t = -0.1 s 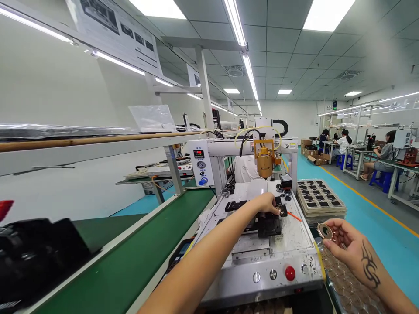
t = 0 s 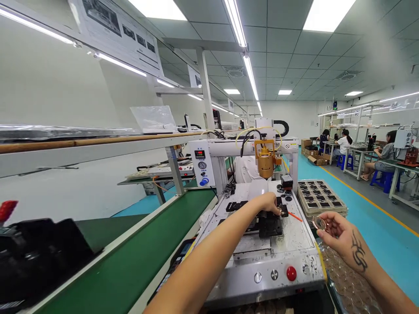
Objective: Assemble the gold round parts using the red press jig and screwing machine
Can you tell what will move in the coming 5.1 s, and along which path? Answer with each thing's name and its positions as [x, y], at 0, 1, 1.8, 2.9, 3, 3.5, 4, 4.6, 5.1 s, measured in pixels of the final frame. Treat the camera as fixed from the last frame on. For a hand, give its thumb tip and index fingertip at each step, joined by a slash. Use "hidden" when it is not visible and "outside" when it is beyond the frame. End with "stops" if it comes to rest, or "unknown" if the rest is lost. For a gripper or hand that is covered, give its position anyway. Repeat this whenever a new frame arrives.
gold round housing: [278, 208] [232, 226] outside outside outside outside outside outside outside
gold round housing: [319, 223] [277, 210] [272, 200] stops
left hand: [281, 209]/[277, 208] [236, 236]/[239, 227] outside outside outside outside outside outside outside
right hand: [315, 228]/[317, 218] [275, 212]/[275, 212] [299, 298]/[300, 295] outside outside outside outside outside outside

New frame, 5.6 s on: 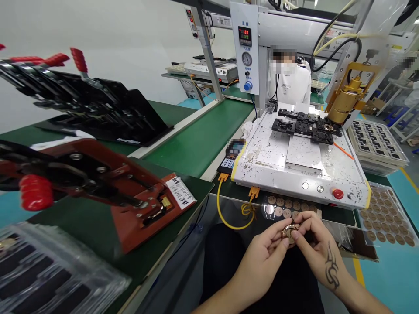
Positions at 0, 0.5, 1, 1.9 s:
gold round housing: [290, 235] [277, 219] [247, 230] [176, 201]
thin bronze disc: [291, 236] [277, 223] [249, 232] [176, 201]
left hand: [292, 238]/[296, 220] [279, 232]/[274, 211] [251, 234]/[252, 235] outside
right hand: [295, 231]/[299, 239] [281, 224]/[282, 227] [256, 240]/[239, 227] [179, 208]/[172, 200]

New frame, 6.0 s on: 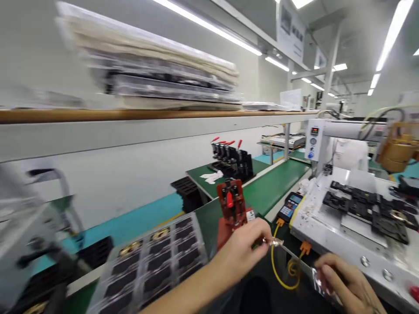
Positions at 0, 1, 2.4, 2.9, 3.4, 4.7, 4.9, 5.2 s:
gold round housing: [399, 215] [407, 210] [364, 192] [355, 240] [353, 304] [358, 296] [350, 286] [347, 286]
gold round housing: [273, 242] outside [399, 208] [393, 198] stops
thin bronze disc: hidden hidden hidden hidden [360, 300] outside [378, 311] [374, 313]
left hand: [266, 239]/[268, 245] [400, 221]/[397, 202] [365, 203]/[368, 198] [348, 248]/[356, 238] outside/[360, 313] outside/[359, 302] outside/[348, 291] [346, 289]/[347, 288]
right hand: [320, 266]/[311, 262] outside [392, 209]/[389, 209] outside [376, 310]/[369, 304] [391, 313]/outside [380, 305]/outside [376, 307]/outside

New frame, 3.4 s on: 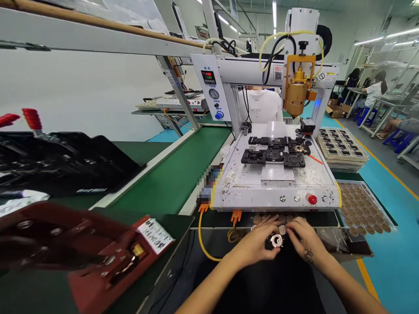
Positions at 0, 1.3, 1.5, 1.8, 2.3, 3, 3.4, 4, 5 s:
gold round housing: [276, 240] [276, 237] [268, 239] [264, 243] [257, 249] [259, 253] [260, 253] [253, 243] [192, 269]
thin bronze disc: [282, 229] [297, 232] [290, 234] [288, 238] [277, 247] [268, 254] [269, 254] [260, 243] [208, 254]
left hand: [276, 253]/[283, 237] [283, 249]/[280, 234] [279, 251]/[272, 234] [266, 241]/[270, 233] [259, 249]/[267, 235] [262, 253]/[271, 237] [265, 255]/[272, 238] [254, 249]/[248, 225] [26, 289]/[37, 307]
right hand: [292, 228]/[287, 227] [297, 230]/[298, 230] [291, 230]/[295, 235] [289, 233]/[292, 239] [278, 240]/[286, 250] [272, 246]/[278, 255] [272, 247]/[279, 257] [264, 245]/[262, 246] [213, 264]/[199, 250]

